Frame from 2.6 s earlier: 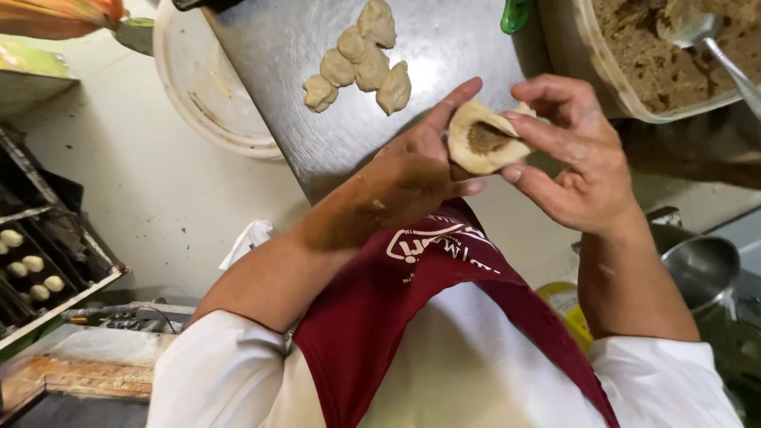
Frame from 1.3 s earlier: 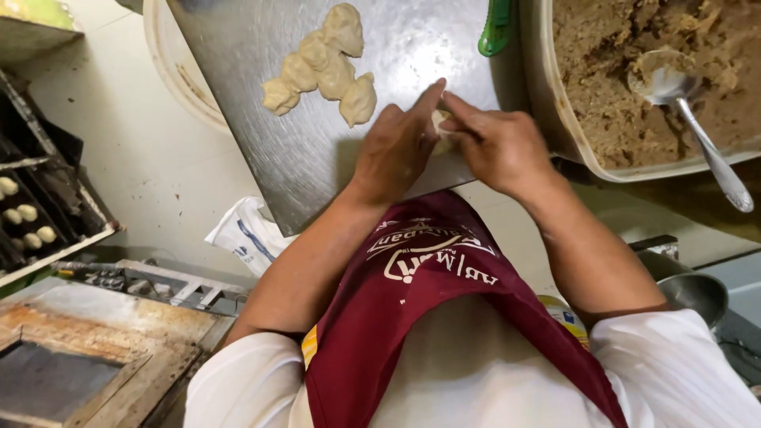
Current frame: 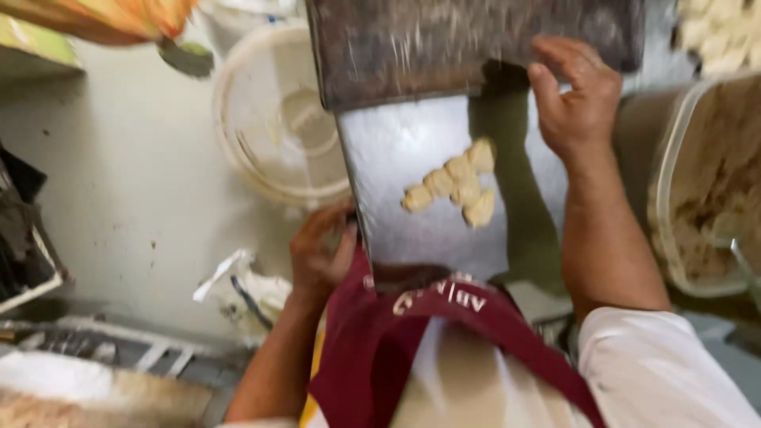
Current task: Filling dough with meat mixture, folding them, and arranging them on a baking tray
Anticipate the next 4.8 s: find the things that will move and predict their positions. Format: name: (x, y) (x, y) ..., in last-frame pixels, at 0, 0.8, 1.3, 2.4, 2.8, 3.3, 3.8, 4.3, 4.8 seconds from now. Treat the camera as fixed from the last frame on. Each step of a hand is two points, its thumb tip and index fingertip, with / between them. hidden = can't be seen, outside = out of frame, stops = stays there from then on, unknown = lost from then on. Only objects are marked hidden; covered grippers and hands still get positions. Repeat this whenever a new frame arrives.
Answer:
metal spoon: (737, 252) (737, 252) (737, 252) (727, 179) (695, 223) (734, 250) (746, 255) stops
dough piece: (480, 156) (624, 246) (527, 227) (511, 238) (532, 226) (691, 250) (674, 284) (592, 268) (547, 254)
left hand: (353, 225)/(353, 207) (508, 251)/(520, 232) (532, 279)/(541, 242) (514, 237)/(513, 230) (547, 233)/(539, 217) (703, 265)/(699, 231) (669, 285)/(706, 267) (601, 306)/(584, 225) (547, 248)/(547, 260)
right hand: (535, 60)/(539, 41) (629, 265)/(657, 263) (559, 204)/(553, 194) (760, 217)/(748, 207) (731, 262)/(721, 254) outside (743, 284)/(727, 270) (611, 284)/(615, 278) (561, 258)/(558, 251)

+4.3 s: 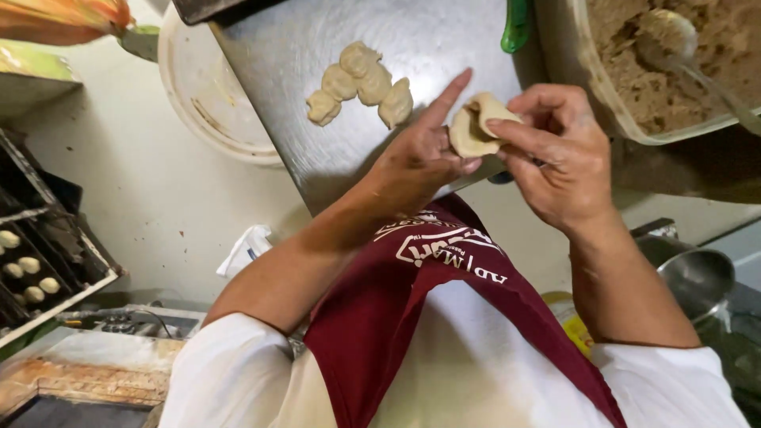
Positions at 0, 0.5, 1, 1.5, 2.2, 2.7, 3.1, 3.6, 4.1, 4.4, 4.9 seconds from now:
metal spoon: (690, 65) (690, 65) (690, 65) (690, 65) (690, 65) (690, 65) (690, 65) (690, 65) (728, 20) outside outside
dough piece: (480, 126) (473, 139) (479, 131) (458, 71) hidden hidden hidden hidden hidden hidden hidden
dough piece: (396, 103) (396, 103) (396, 103) (396, 103) (396, 103) (496, 187) (455, 155) (457, 152) (473, 156) (408, 135) (274, 93)
left hand: (480, 163)/(465, 76) (463, 129)/(462, 142) (473, 126)/(480, 122) (289, 118)/(286, 82) (308, 104)/(317, 90) (371, 102)/(384, 86) (459, 191)/(470, 163) (447, 182)/(449, 145) (474, 161)/(475, 139) (312, 117)/(313, 114) (285, 112)/(282, 81)
right hand: (502, 138)/(490, 124) (488, 140)/(479, 131) (488, 136)/(483, 90) (462, 85)/(458, 52) (414, 52)/(416, 46) (496, 178)/(507, 166) (477, 132)/(469, 129) (553, 124)/(536, 102) outside outside outside/(659, 22)

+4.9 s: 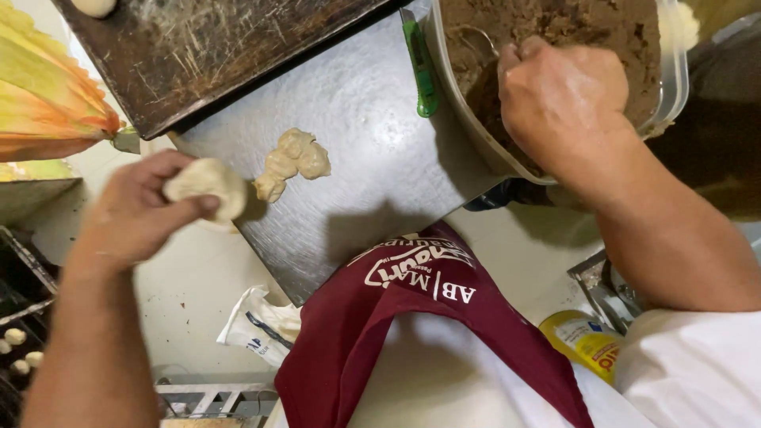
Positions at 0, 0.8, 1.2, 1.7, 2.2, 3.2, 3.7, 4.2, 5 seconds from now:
metal spoon: (485, 43) (510, 112) (544, 104) stops
dough piece: (207, 190) (461, 116) (437, 194) (381, 196) (401, 181) (338, 91) hidden hidden hidden
dough piece: (313, 162) (313, 162) (313, 162) (313, 162) (313, 162) (313, 162) (313, 162) (310, 153) (401, 320)
left hand: (214, 207)/(211, 181) (450, 127)/(460, 98) (410, 214)/(444, 168) (367, 221)/(377, 167) (391, 183)/(386, 189) (210, 202)/(185, 177) (189, 197)/(186, 182) (287, 158)/(298, 153) (309, 131)/(310, 137)
right hand: (518, 64)/(520, 83) (568, 138)/(564, 124) (469, 166)/(457, 167) (400, 197)/(397, 179) (414, 181)/(406, 156) (339, 97)/(326, 44) (306, 14)/(302, 12) (322, 166)/(319, 155) (413, 330)/(411, 324)

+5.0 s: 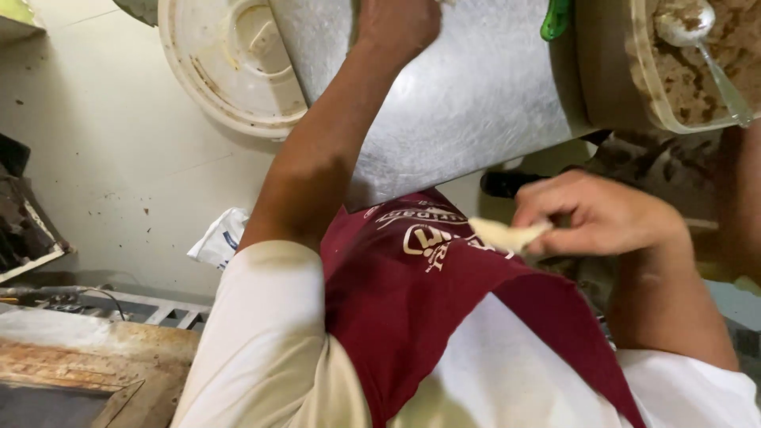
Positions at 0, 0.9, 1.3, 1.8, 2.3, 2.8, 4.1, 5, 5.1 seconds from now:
metal spoon: (704, 50) (704, 50) (679, 44) (688, 24) (672, 86) (666, 69) (523, 101) (704, 46) (704, 46)
dough piece: (509, 234) (498, 104) (497, 112) (508, 115) (485, 86) (673, 55) (478, 91) (529, 108) (511, 112)
left hand: (421, 13)/(422, 21) (478, 148)/(490, 132) (497, 124)/(483, 89) (508, 128)/(492, 112) (504, 75)/(493, 75) (678, 44)/(677, 35) (468, 102)/(477, 73) (539, 120)/(543, 89) (511, 146)/(521, 92)
right hand: (530, 243)/(522, 238) (548, 52)/(525, 35) (726, 80)/(727, 68) (732, 84)/(727, 69) (745, 128)/(719, 100) (743, 99)/(760, 83) (569, 138)/(554, 114) (564, 87)/(561, 84) (548, 100)/(538, 88)

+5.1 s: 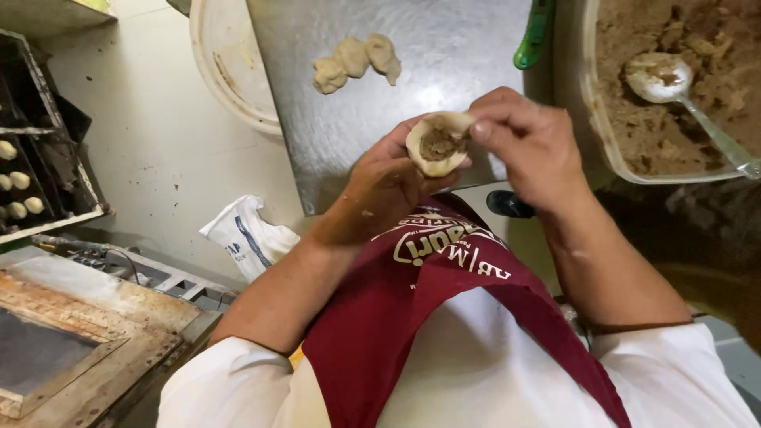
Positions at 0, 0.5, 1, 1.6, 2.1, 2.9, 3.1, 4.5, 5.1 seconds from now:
metal spoon: (685, 102) (685, 102) (685, 102) (685, 102) (685, 102) (685, 102) (685, 102) (674, 100) (670, 92)
dough piece: (439, 143) (434, 156) (452, 155) (440, 153) (443, 168) hidden hidden hidden outside
dough piece: (382, 55) (382, 55) (382, 55) (382, 55) (382, 55) (382, 55) (385, 60) (472, 133) (442, 151)
left hand: (428, 177)/(445, 124) (422, 174)/(420, 142) (442, 156)/(437, 153) (438, 145)/(441, 129) (305, 146)/(301, 116) (245, 113)/(247, 98) (337, 87)/(347, 66) (466, 141)/(471, 108) (430, 142)/(447, 133)
right hand: (471, 136)/(464, 122) (437, 161)/(437, 148) (464, 159)/(459, 147) (461, 145)/(442, 106) (449, 175)/(447, 155) outside (374, 70)/(376, 50) (697, 149)/(717, 134) (734, 121)/(743, 131)

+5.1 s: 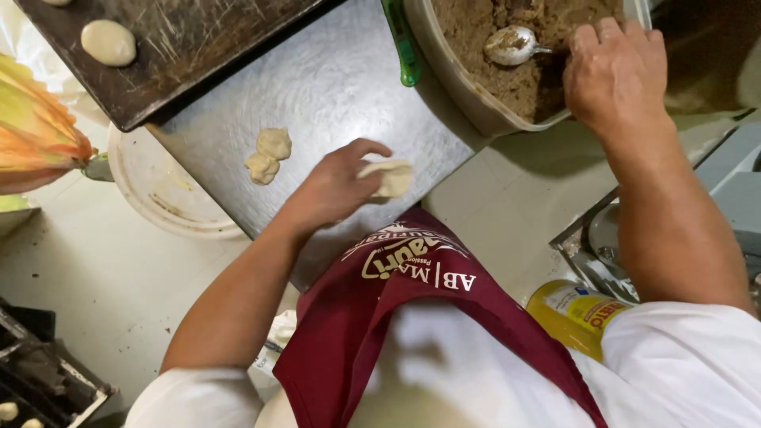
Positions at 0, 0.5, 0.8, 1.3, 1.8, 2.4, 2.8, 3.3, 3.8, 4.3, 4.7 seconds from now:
metal spoon: (529, 48) (520, 21) (489, 47) (538, 51) (543, 50) (568, 45) stops
dough piece: (388, 180) (316, 201) (325, 181) (472, 83) (496, 89) (405, 172) (406, 190) (394, 175) (397, 165) (375, 132) (136, 6)
left hand: (374, 179)/(383, 165) (314, 200)/(322, 191) (329, 176)/(333, 173) (479, 90)/(469, 73) (509, 102)/(512, 57) (398, 203)/(393, 144) (404, 205)/(389, 170) (397, 173)/(392, 171) (377, 166)/(362, 146) (220, 220)/(197, 195) (176, 224)/(158, 204)
right hand: (583, 49)/(592, 53) (563, 55)/(548, 46) (532, 55)/(532, 73) (616, 54)/(603, 37) (628, 37)/(636, 5) (428, 190)/(418, 172) (417, 189)/(413, 180) (411, 165)/(396, 144) (408, 155)/(394, 127) (364, 139)/(346, 107) (163, 31)/(119, 19)

